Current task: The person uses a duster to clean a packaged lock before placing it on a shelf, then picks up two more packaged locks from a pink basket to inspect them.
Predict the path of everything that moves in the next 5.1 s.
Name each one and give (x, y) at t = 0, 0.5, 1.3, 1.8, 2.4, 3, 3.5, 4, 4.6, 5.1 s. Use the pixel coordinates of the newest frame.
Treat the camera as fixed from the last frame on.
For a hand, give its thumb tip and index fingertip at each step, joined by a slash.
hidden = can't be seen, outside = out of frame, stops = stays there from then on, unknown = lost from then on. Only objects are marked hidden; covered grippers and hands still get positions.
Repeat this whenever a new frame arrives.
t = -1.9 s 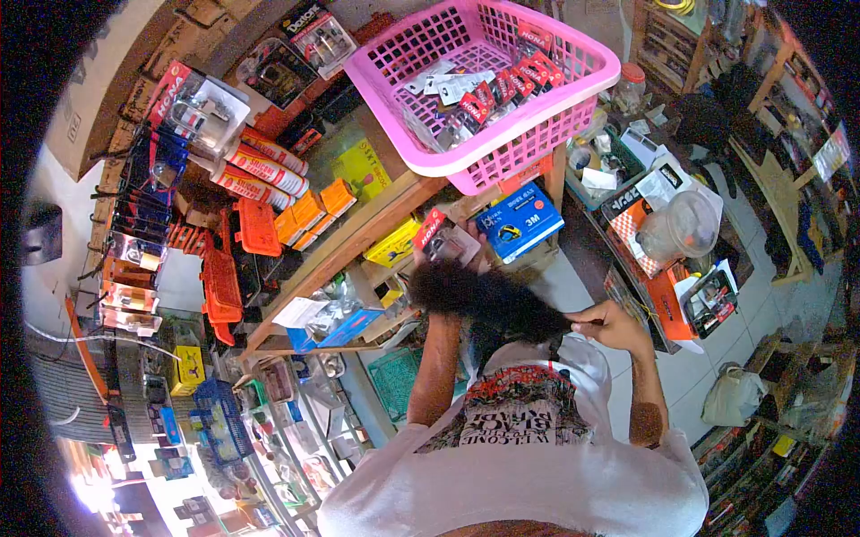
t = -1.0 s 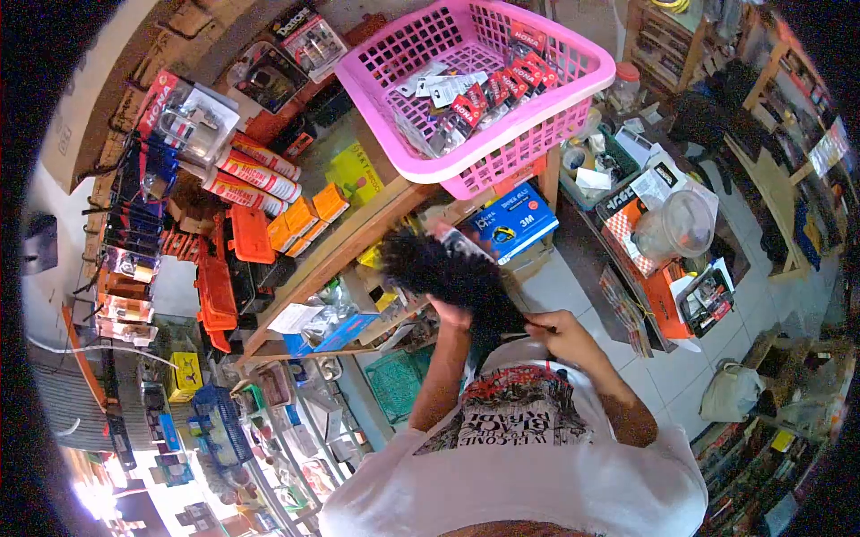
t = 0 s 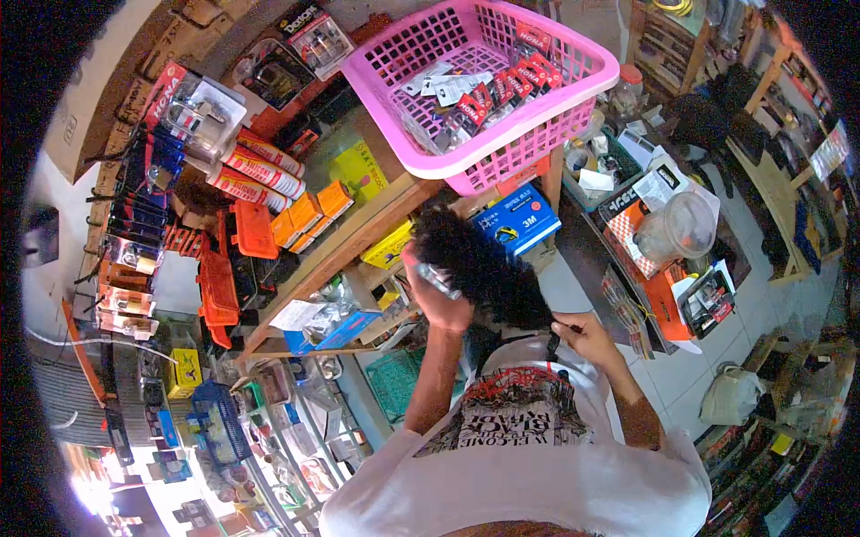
black feather duster: (486, 271) (491, 275) (502, 258) (484, 273) (476, 285) (478, 280) (482, 281) (492, 258) (486, 296) (496, 283)
red HONA padlock pack: (434, 275) (431, 267) (465, 271) hidden hidden (430, 283) (434, 273) (438, 262) (448, 238) (448, 227)
left hand: (410, 250)/(433, 236) (405, 242)/(424, 222) (439, 255)/(462, 236) (410, 252)/(430, 227) (399, 273)/(419, 245) (402, 262)/(427, 231) (405, 260)/(429, 235) (413, 239)/(436, 212) (423, 241)/(442, 218) (421, 238)/(440, 214)
right hand: (553, 328)/(550, 318) (558, 330)/(555, 319) (564, 317)/(563, 306) (555, 332)/(551, 318) (554, 334)/(550, 321) (554, 338)/(550, 323) (565, 327)/(559, 309) (567, 322)/(562, 308) (571, 327)/(566, 315) (578, 325)/(574, 315)

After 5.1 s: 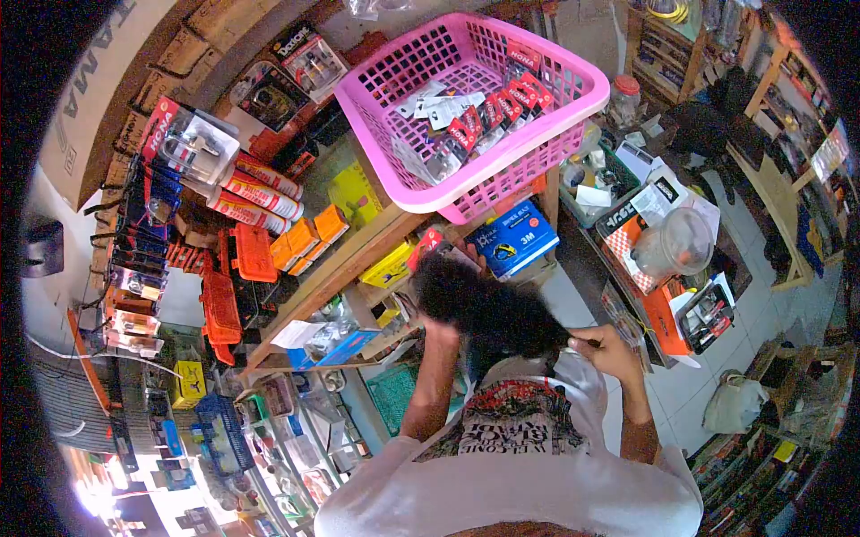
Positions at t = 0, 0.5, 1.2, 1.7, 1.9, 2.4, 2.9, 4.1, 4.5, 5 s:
black feather duster: (489, 306) (484, 317) (492, 290) (491, 290) (492, 283) (481, 294) (484, 292) (483, 287) (493, 280) (485, 305)
red HONA padlock pack: (441, 252) (437, 265) (426, 281) (426, 284) (426, 286) hidden hidden hidden (434, 282) (436, 252)
left hand: (414, 263)/(433, 240) (402, 265)/(434, 239) (404, 261)/(432, 233) (406, 266)/(435, 241) (417, 284)/(435, 259) (406, 282)/(428, 252) (414, 281)/(441, 251) (412, 268)/(435, 241) stops
right hand: (570, 347)/(566, 336) (569, 349)/(568, 340) (567, 347)/(580, 360) (564, 349)/(577, 360) (563, 345)/(574, 353) (561, 347)/(562, 343) (564, 345)/(563, 341) (562, 331)/(573, 338) (565, 335)/(569, 341) (563, 346)/(567, 347)

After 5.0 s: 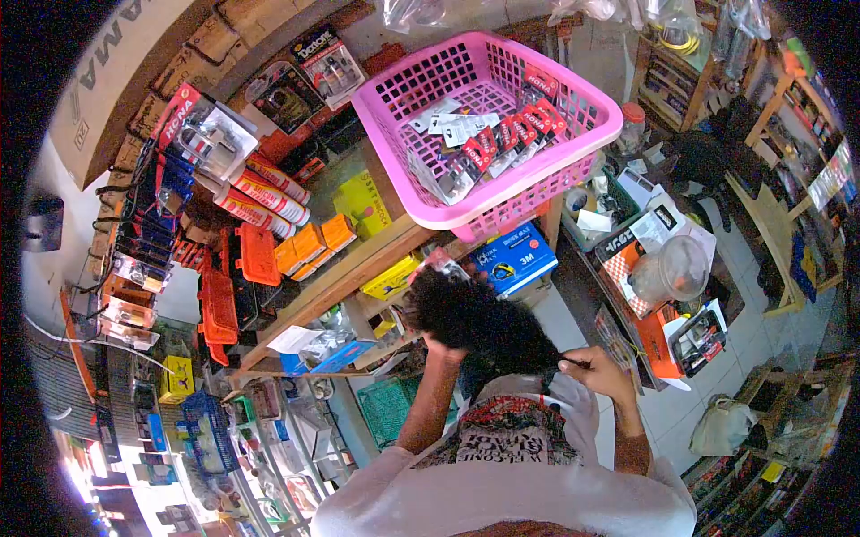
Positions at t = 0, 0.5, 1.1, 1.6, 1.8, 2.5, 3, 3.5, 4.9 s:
black feather duster: (486, 322) (483, 316) (478, 322) (471, 341) (474, 338) (473, 338) (468, 328) (473, 309) (475, 329)
red HONA padlock pack: (443, 268) (430, 316) (418, 279) (430, 289) (423, 284) (420, 284) (409, 283) (411, 319) hidden
left hand: (417, 280)/(437, 258) (412, 286)/(429, 266) (405, 291)/(422, 268) (419, 304)/(425, 286) (408, 296)/(427, 276) (401, 305)/(419, 283) (450, 299)/(432, 279) (389, 298)/(407, 272) (433, 304)/(449, 289)
right hand: (561, 366)/(565, 367) (554, 370)/(561, 375) (552, 370)/(557, 375) (548, 375)/(565, 378) (549, 377)/(553, 377) (546, 376)/(559, 380) (545, 374)/(557, 379) (544, 369)/(552, 372) (555, 375)/(552, 363)

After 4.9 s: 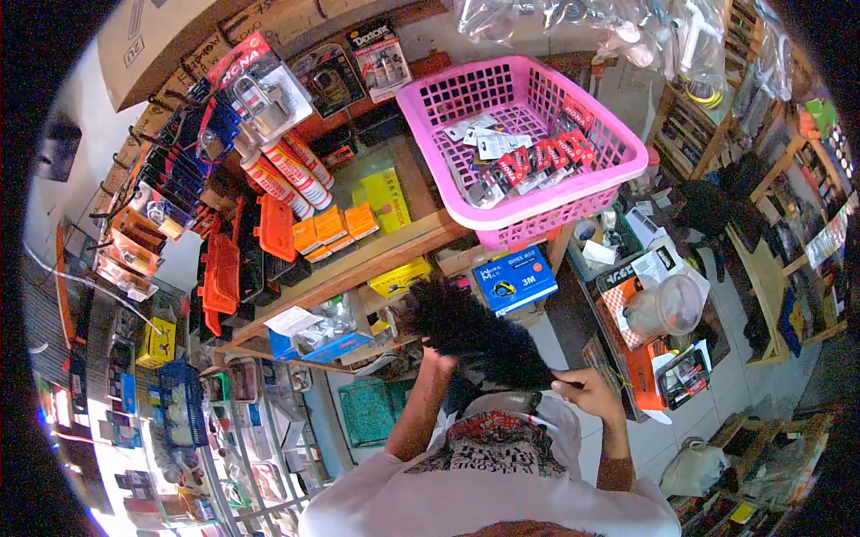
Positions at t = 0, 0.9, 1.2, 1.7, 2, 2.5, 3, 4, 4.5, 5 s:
black feather duster: (481, 336) (498, 330) (489, 322) (497, 304) (489, 323) (490, 326) (475, 307) (499, 291) (480, 288) (412, 246)
red HONA padlock pack: hidden (470, 278) (482, 285) (451, 304) (458, 294) (468, 277) (478, 277) (452, 305) (449, 314) (446, 324)
left hand: (441, 307)/(458, 295) (427, 288)/(454, 266) (424, 287)/(448, 264) (421, 289)/(451, 266) (432, 299)/(459, 277) (414, 298)/(441, 271) (423, 302)/(450, 270) (438, 294)/(459, 281) (443, 301)/(469, 285) (405, 301)/(431, 275)
right hand: (554, 388)/(551, 377) (563, 384)/(562, 370) (551, 377)/(553, 365) (544, 383)/(544, 378) (545, 375)/(543, 370) (544, 378)/(556, 391) (525, 370)/(532, 379) (541, 359)/(549, 372) (527, 352)/(539, 370) (480, 314)/(482, 318)

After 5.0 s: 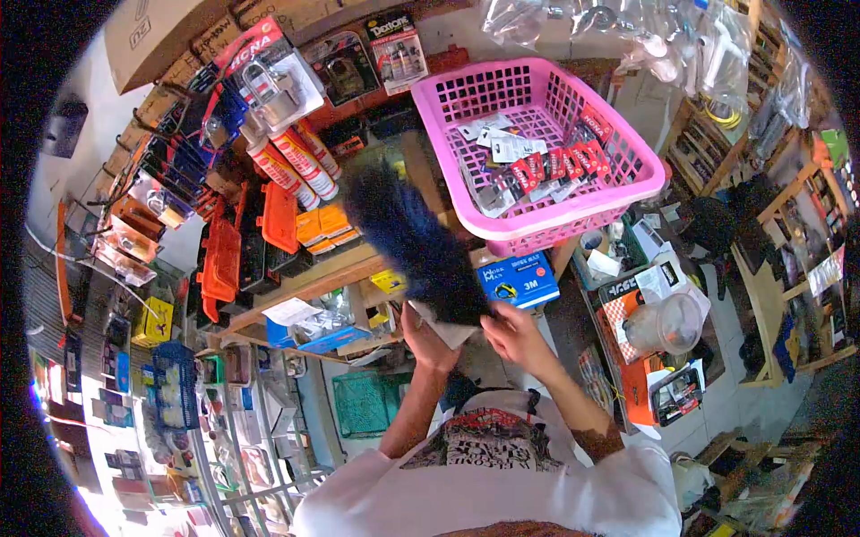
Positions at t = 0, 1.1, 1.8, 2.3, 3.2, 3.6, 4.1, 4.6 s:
black feather duster: (419, 250) (402, 180) stops
red HONA padlock pack: (446, 328) (392, 299) (333, 216) (232, 130) (253, 82) (266, 65) (265, 68) (270, 79)
left hand: (406, 302)/(435, 277) (346, 303)/(377, 273) (410, 316)/(286, 240) (300, 222)/(159, 147) (325, 112)/(248, 74) (328, 73)/(263, 46) (325, 81)/(260, 48) (440, 324)/(407, 273)
right hand: (482, 322)/(483, 325) (414, 334)/(412, 279) (357, 285)/(345, 235) (248, 135)/(210, 137) (282, 77)/(231, 89) (291, 88)/(272, 95) (463, 143)/(427, 131) (594, 129)/(580, 118)

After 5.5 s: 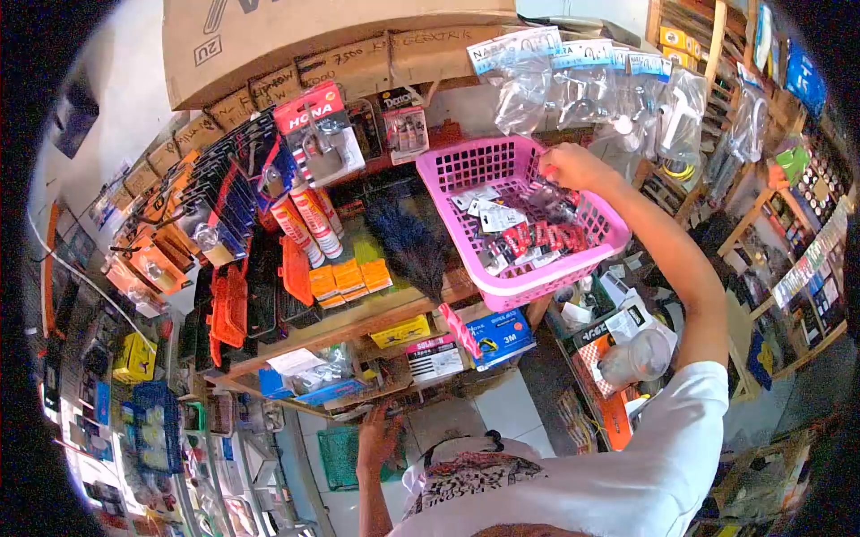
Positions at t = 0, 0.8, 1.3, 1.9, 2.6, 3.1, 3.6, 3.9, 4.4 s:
black feather duster: (407, 248) (407, 248) (403, 247) (380, 364) (388, 369) (399, 359) (419, 340) (423, 344) (403, 329)
red HONA padlock pack: (551, 192) (447, 395) (366, 370) (339, 314) (324, 317) (346, 340) (370, 363) (375, 369) (391, 373)
left hand: (398, 418)/(390, 404) (427, 386)/(475, 396) (324, 354)/(378, 347) (307, 331)/(343, 313) (315, 328)/(341, 313) (339, 328)/(353, 310) (356, 336)/(390, 336) (353, 346)/(384, 362) (375, 341)/(408, 348)
right hand: (554, 177)/(548, 172) (437, 372)/(426, 345) (426, 313)/(436, 307) (462, 421)/(457, 403) (475, 430)/(469, 415) (479, 422)/(478, 407) (500, 404)/(497, 386) (500, 405)/(496, 387) (476, 401)/(475, 385)

